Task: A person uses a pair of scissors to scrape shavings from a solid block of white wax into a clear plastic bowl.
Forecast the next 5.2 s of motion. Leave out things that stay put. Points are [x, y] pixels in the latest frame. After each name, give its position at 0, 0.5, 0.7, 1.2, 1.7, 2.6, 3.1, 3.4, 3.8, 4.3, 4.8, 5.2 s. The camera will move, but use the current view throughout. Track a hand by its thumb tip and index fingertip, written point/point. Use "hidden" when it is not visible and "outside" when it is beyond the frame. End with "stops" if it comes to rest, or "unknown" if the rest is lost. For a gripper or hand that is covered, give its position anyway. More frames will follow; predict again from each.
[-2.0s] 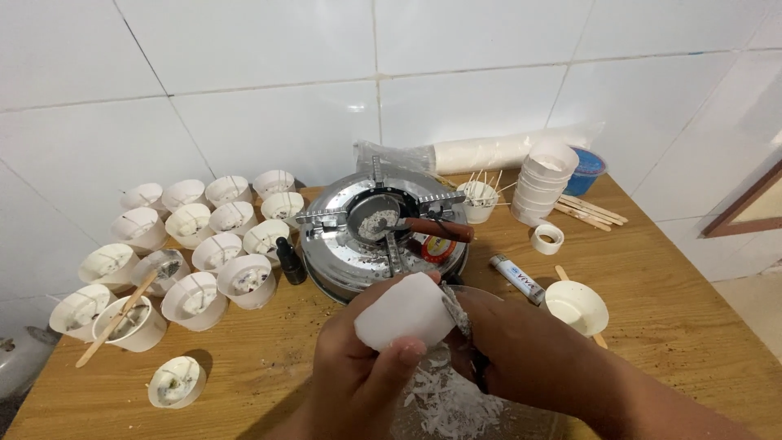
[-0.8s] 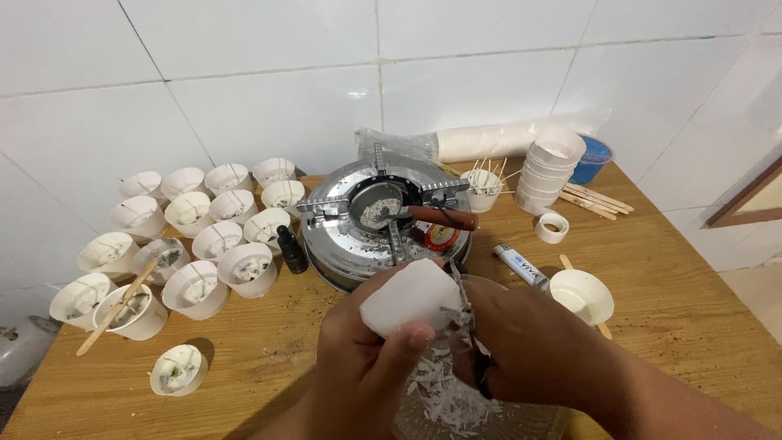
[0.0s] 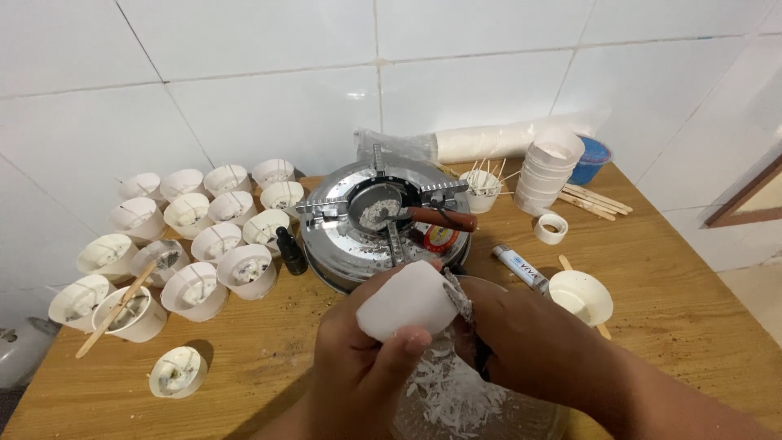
white wax block: [407, 302] [403, 302] [406, 302] [405, 302] [405, 301] [404, 297] [422, 308] [421, 309] [423, 309] [421, 313] [427, 319] [422, 319]
black-handled scissors: [469, 318] [466, 320] [469, 329] [466, 318] [466, 324] [480, 307] [480, 332] [476, 325] [476, 332] [473, 327] [479, 325] [473, 321]
left hand: [420, 324]/[428, 267] [409, 316]/[423, 268] [413, 318]/[428, 270] [411, 313]/[426, 268] [413, 316]/[428, 268] [406, 311]/[423, 269] [426, 322]/[439, 276] [422, 326]/[438, 277] [424, 326]/[437, 275] [425, 331]/[439, 279] [433, 329]/[450, 281] [430, 333]/[444, 284]
right hand: [462, 332]/[455, 316] [457, 335]/[442, 310] [460, 343]/[451, 323] [472, 340]/[454, 317] [459, 339]/[445, 314] [454, 342]/[446, 297] [447, 359]/[448, 319] [466, 343]/[457, 320] [461, 357]/[447, 317] [465, 351]/[457, 312] [464, 348]/[454, 301] [483, 336]/[464, 305]

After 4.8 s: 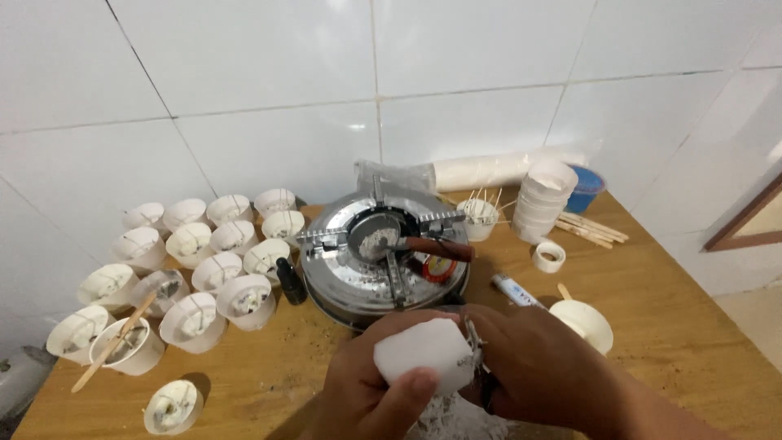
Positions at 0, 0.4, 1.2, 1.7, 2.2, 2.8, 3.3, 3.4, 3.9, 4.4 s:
white wax block: [424, 354] [420, 354] [412, 336] [402, 338] [401, 338] [399, 335] [403, 336] [403, 337] [400, 333] [395, 333]
black-handled scissors: [478, 357] [473, 352] [470, 343] [464, 352] [461, 349] [459, 342] [461, 355] [460, 355] [458, 350] [457, 343]
left hand: [429, 366]/[447, 315] [427, 369]/[441, 317] [410, 362]/[433, 288] [405, 355]/[433, 302] [398, 354]/[433, 300] [400, 351]/[434, 300] [394, 357]/[435, 304] [395, 360]/[433, 301] [389, 355]/[429, 300] [385, 349]/[426, 296]
right hand: [463, 381]/[452, 332] [483, 368]/[463, 336] [460, 353]/[482, 341] [463, 370]/[462, 345] [471, 371]/[464, 345] [468, 354]/[460, 340] [461, 386]/[462, 343] [463, 371]/[459, 342] [458, 376]/[450, 342] [464, 362]/[451, 339]

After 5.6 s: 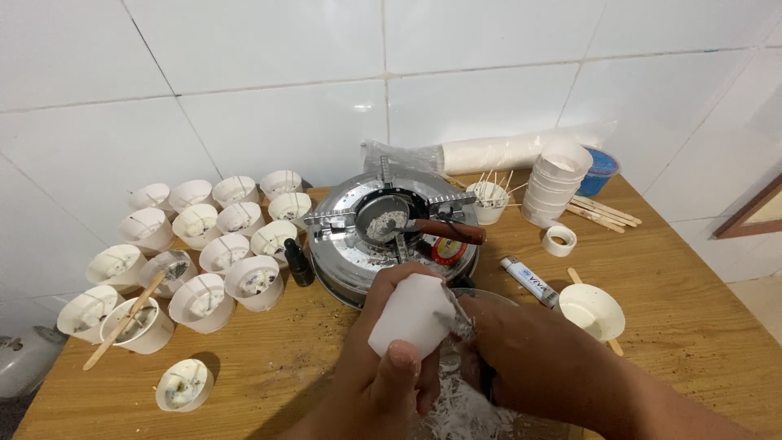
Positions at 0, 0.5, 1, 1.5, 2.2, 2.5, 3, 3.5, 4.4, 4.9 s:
left hand: [404, 340]/[442, 279] [404, 339]/[442, 280] [402, 346]/[440, 283] [408, 340]/[444, 282] [403, 355]/[441, 279] [404, 344]/[442, 281] [405, 347]/[440, 279] [411, 355]/[438, 280] [417, 365]/[443, 284] [411, 360]/[437, 280]
right hand: [475, 355]/[460, 331] [471, 347]/[447, 318] [470, 353]/[444, 324] [472, 351]/[460, 326] [477, 358]/[466, 332] [473, 367]/[465, 334] [479, 369]/[462, 334] [471, 358]/[453, 321] [470, 358]/[465, 332] [475, 367]/[464, 335]

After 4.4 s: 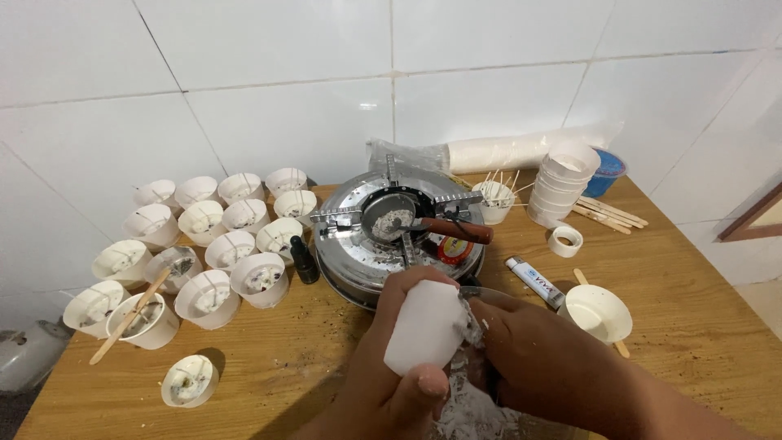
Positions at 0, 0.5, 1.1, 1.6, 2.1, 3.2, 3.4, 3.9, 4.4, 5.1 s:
left hand: [429, 364]/[451, 284] [422, 359]/[444, 279] [422, 362]/[445, 279] [424, 365]/[443, 279] [427, 365]/[447, 282] [438, 373]/[452, 282] [444, 382]/[450, 285] [449, 387]/[452, 285] [450, 379]/[450, 286] [447, 380]/[449, 284]

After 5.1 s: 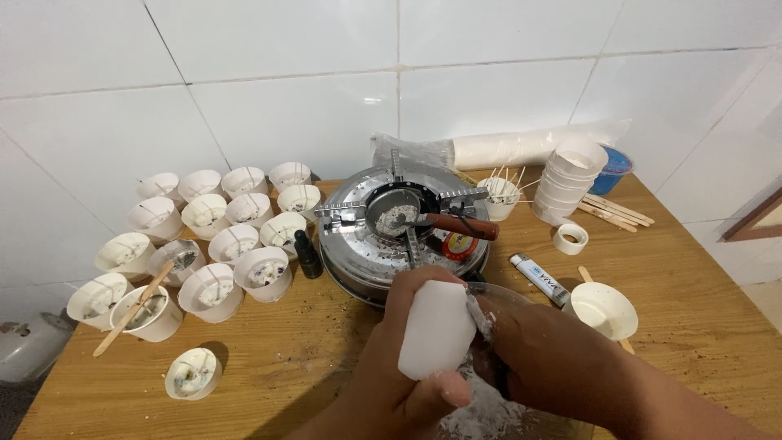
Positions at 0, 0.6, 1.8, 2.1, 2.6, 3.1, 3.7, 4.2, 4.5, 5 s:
white wax block: [436, 330] [437, 331] [414, 296] [434, 306] [435, 318] [427, 308] [425, 307] [430, 308] [429, 308] [378, 296]
black-handled scissors: [484, 326] [485, 327] [499, 329] [493, 332] [488, 328] [479, 321] [479, 314] [480, 317] [481, 311] [527, 314]
left hand: [459, 378]/[458, 281] [463, 380]/[457, 282] [367, 276]/[440, 253] [420, 313]/[448, 263] [436, 340]/[451, 274] [431, 319]/[445, 268] [428, 314]/[444, 267] [431, 320]/[445, 270] [406, 295]/[445, 271] [339, 301]/[384, 253]
right hand: [480, 351]/[471, 333] [489, 348]/[473, 331] [472, 345]/[459, 317] [470, 347]/[470, 321] [485, 347]/[477, 316] [488, 336]/[481, 318] [494, 331]/[477, 310] [493, 336]/[475, 310] [497, 328]/[463, 299] [543, 360]/[517, 318]

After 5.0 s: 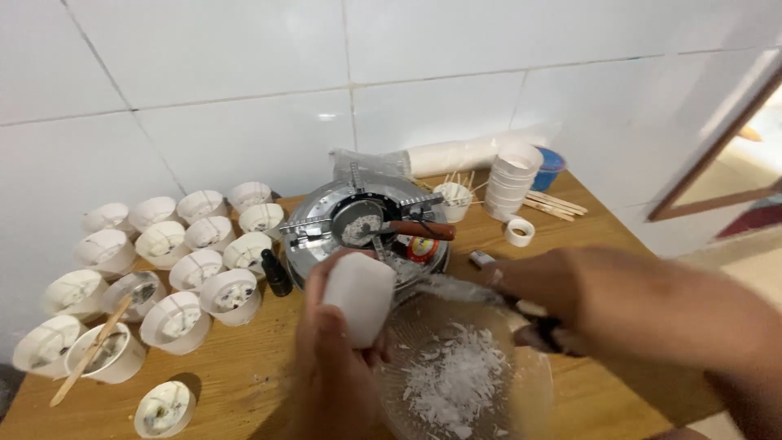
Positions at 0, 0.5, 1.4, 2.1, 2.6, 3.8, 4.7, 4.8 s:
white wax block: [358, 298] [407, 344] [443, 351] [456, 372] [463, 388] [456, 354] [583, 281] [582, 279]
black-handled scissors: [495, 301] [533, 349] [559, 340] [592, 359] [618, 385] [497, 349] [593, 256] [600, 253]
left hand: [322, 306]/[359, 258] [431, 360]/[425, 308] [479, 358]/[444, 345] [496, 392]/[453, 351] [503, 415]/[471, 345] [444, 366]/[462, 310] [473, 351]/[456, 326] [472, 352]/[455, 323]
right hand: [513, 341]/[487, 305] [611, 337]/[578, 367] [630, 322]/[597, 327] [640, 384]/[642, 374] [615, 429]/[595, 373] [457, 413]/[444, 321] [570, 274]/[578, 271] [576, 272]/[586, 272]

